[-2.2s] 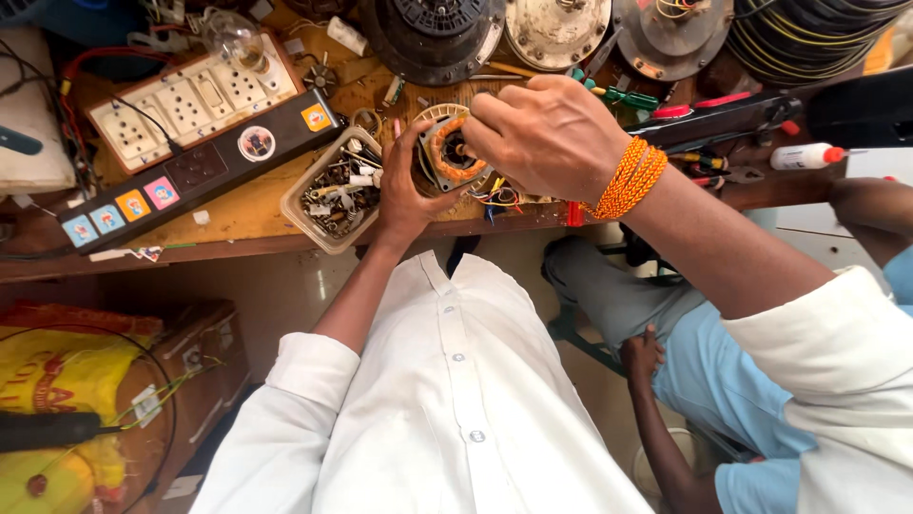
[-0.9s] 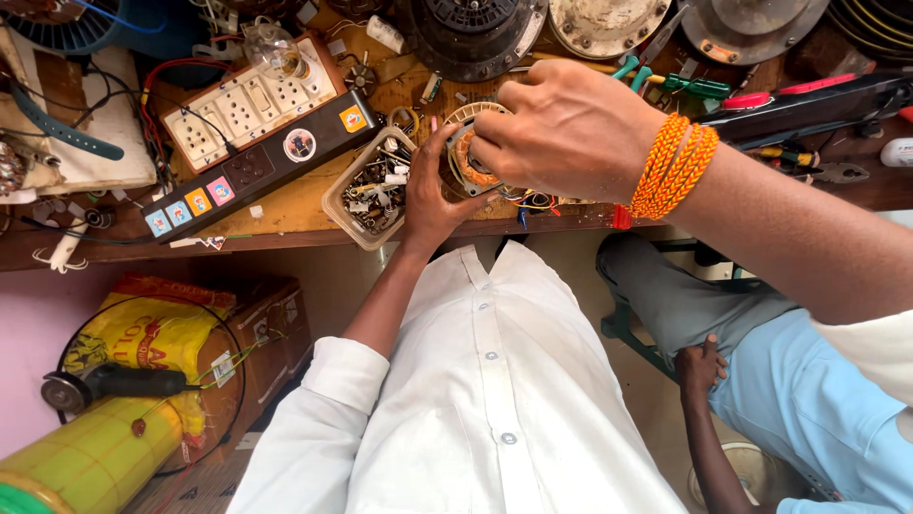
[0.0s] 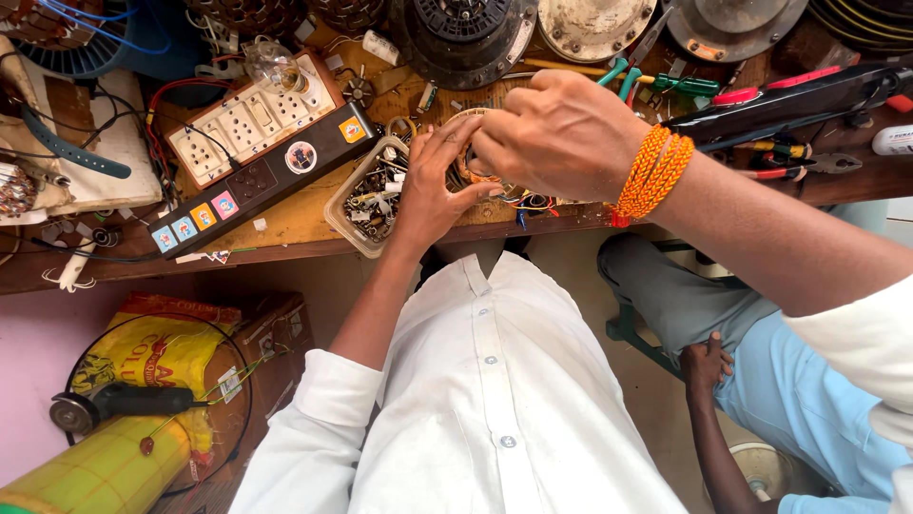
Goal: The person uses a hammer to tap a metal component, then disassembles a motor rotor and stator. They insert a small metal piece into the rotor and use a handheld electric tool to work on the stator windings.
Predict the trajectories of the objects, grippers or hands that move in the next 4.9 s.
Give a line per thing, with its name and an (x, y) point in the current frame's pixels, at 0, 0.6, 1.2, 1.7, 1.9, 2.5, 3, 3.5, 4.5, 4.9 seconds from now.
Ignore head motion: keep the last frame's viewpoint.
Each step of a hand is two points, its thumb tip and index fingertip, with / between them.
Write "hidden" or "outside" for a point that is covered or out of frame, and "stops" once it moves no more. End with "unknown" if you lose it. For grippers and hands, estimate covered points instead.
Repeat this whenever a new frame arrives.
small metal washer: hidden hidden hidden hidden hidden hidden hidden hidden (394, 256) (436, 210)
left hand: (502, 195)/(477, 114) (380, 199)/(379, 183) (478, 258)/(481, 235) (451, 267)/(445, 253) (400, 267)/(398, 257) (320, 231)/(314, 225) (327, 293)/(330, 287) (300, 276)/(318, 275) (382, 272)/(384, 252) (412, 260)/(411, 230)
right hand: (489, 163)/(516, 144) (582, 242)/(600, 258) (689, 163)/(691, 170) (656, 128)/(653, 132) (638, 149)/(628, 159) (573, 244)/(565, 249) (371, 238)/(375, 222) (374, 221)/(372, 213) (404, 246)/(398, 246) (468, 224)/(471, 232)

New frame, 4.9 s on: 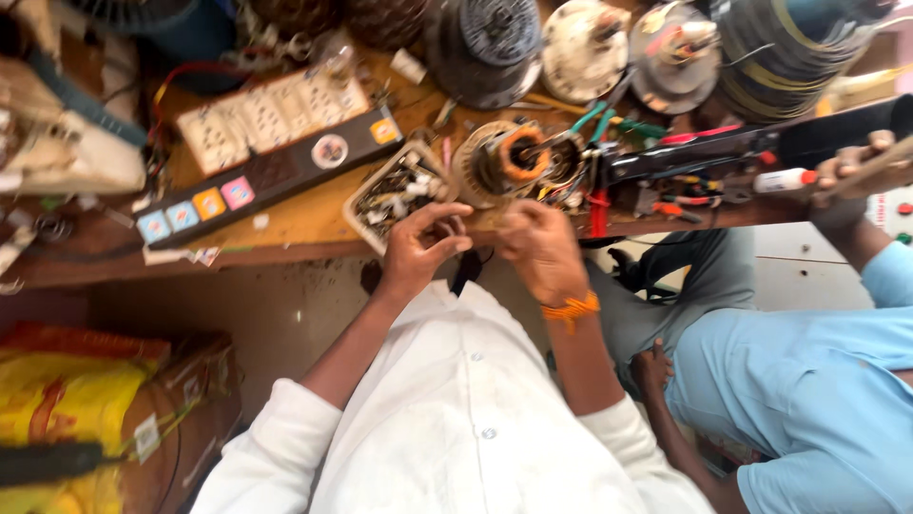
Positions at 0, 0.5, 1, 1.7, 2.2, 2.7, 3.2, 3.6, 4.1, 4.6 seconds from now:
round brass motor end cover: (565, 161) (565, 161) (565, 161) (565, 161) (565, 161) (565, 161) (565, 161) (565, 161) (554, 160) (602, 113)
small metal washer: (488, 198) (558, 134) (558, 138) (564, 134) (563, 137) (554, 139) (531, 148) hidden hidden hidden
left hand: (468, 239)/(468, 212) (525, 155)/(527, 137) (557, 144)/(562, 120) (553, 139)/(555, 120) (559, 144)/(561, 126) (551, 148)/(551, 131) (527, 161)/(529, 144) (508, 193)/(507, 172) (516, 204)/(513, 126) (513, 208)/(470, 126)
right hand: (519, 209)/(517, 218) (577, 129)/(573, 140) (567, 127)/(569, 134) (579, 133)/(579, 127) (689, 181)/(677, 180) (713, 172)/(705, 172) (685, 167)/(683, 167) (659, 174)/(662, 153) (641, 186)/(619, 149) (673, 173)/(673, 129)

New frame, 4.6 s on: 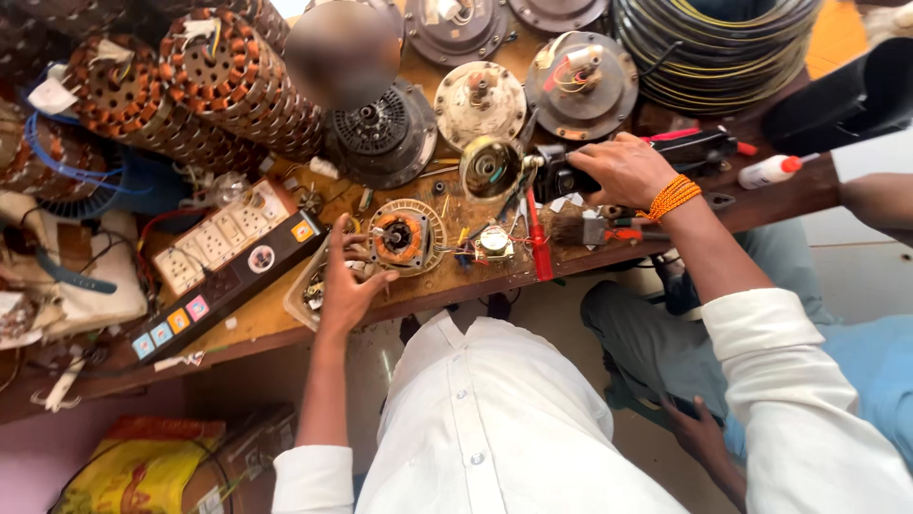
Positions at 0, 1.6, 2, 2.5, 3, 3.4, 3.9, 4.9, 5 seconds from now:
black fan column with red knobs: (649, 160) (577, 248) (550, 293) (521, 332) (477, 316) (482, 320) (464, 315) (556, 343) (563, 345)
round brass motor end cover: (489, 167) (433, 193) (434, 194) (493, 177) (551, 160) (536, 138) (474, 89) (481, 147) (477, 156)
left hand: (403, 281)/(349, 216) (408, 268)/(381, 207) (413, 264)/(373, 207) (417, 261)/(368, 206) (452, 375)/(457, 299) (477, 359)/(472, 286) (449, 327)/(474, 277) (364, 262)/(397, 192) (374, 264)/(412, 196)
right hand: (588, 206)/(575, 162) (554, 251)/(567, 201) (517, 265)/(561, 253) (498, 300)/(533, 276) (465, 283)/(503, 280) (458, 277)/(499, 273) (472, 274)/(491, 222) (529, 284)/(515, 251) (531, 286)/(521, 253)

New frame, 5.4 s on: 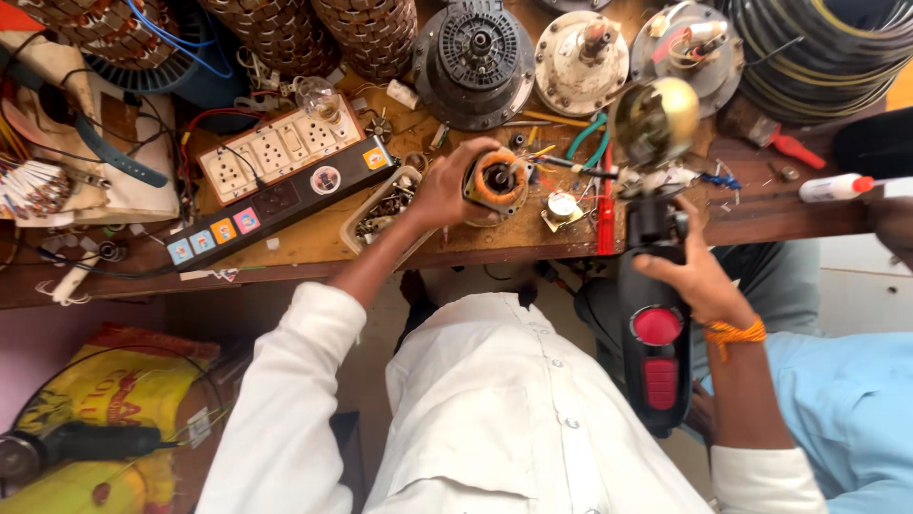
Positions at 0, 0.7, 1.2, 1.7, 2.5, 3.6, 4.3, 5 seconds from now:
black fan column with red knobs: (655, 314) (659, 292) (643, 303) (617, 319) (616, 332) (622, 334) (591, 349) (592, 345)
round brass motor end cover: (655, 120) (571, 139) (571, 151) (530, 177) (526, 177) (517, 170) (514, 171) (484, 171)
left hand: (499, 222)/(496, 148) (512, 155)/(492, 122) (605, 140)/(576, 132) (529, 152)/(540, 128) (521, 155)/(535, 125) (511, 146)/(522, 121) (516, 138)/(522, 129) (463, 212)/(497, 171)
right hand: (638, 263)/(660, 199) (620, 257)/(644, 188) (609, 266)/(640, 199) (577, 283)/(603, 223) (575, 293)/(603, 230) (575, 287)/(604, 230) (555, 294)/(593, 241) (553, 296)/(590, 251)

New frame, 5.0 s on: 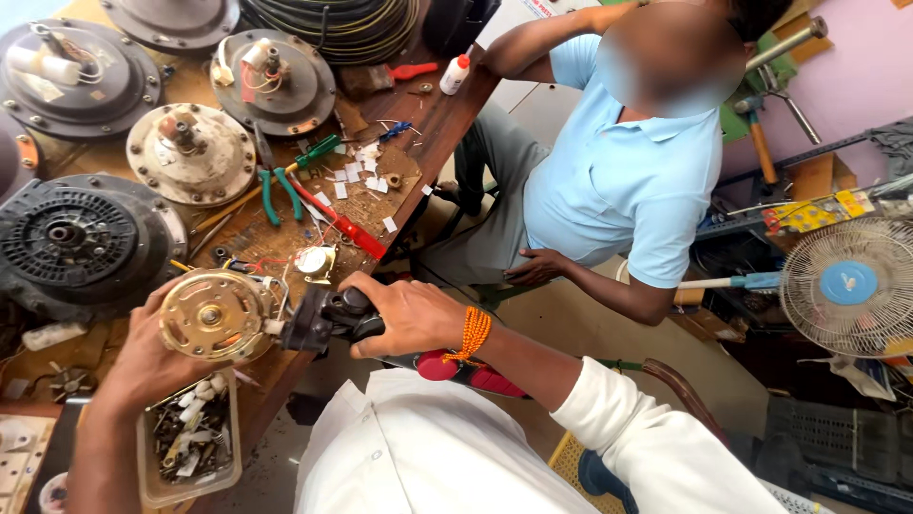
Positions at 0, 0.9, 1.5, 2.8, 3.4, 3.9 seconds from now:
black fan column with red knobs: (421, 350) (428, 318) (430, 307) (416, 296) (415, 301) (442, 265)
round brass motor end cover: (211, 316) (248, 287) (238, 302) (221, 318) (215, 319) (224, 319)
left hand: (235, 362)/(223, 304) (276, 346)/(187, 280) (255, 366)/(181, 296) (279, 351)/(220, 271) (275, 351)/(212, 269) (281, 340)/(223, 273)
right hand: (358, 356)/(348, 293) (365, 324)/(340, 274) (362, 315)/(335, 264) (362, 307)/(341, 247) (358, 312)/(346, 250) (356, 307)/(334, 250)

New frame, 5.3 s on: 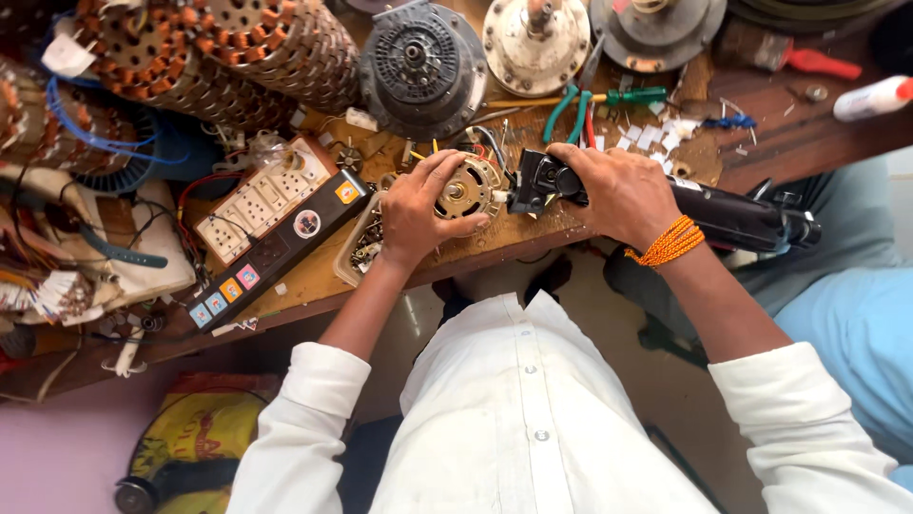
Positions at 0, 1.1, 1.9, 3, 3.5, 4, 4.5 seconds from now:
black fan column with red knobs: (671, 203) (587, 179) (592, 161) (608, 142) (642, 151) (628, 82) (569, 101)
round brass motor end cover: (462, 191) (477, 169) (470, 174) stops
left hand: (483, 223)/(457, 154) (481, 223)/(448, 136) (465, 226)/(439, 146) (494, 219)/(441, 138) (485, 215)/(448, 150) (489, 210)/(438, 152) (493, 207)/(439, 153)
right hand: (562, 205)/(556, 147) (572, 192)/(556, 131) (576, 181)/(550, 121) (569, 160)/(546, 109) (601, 153)/(558, 112) (596, 145)/(550, 78) (596, 131)/(542, 80)

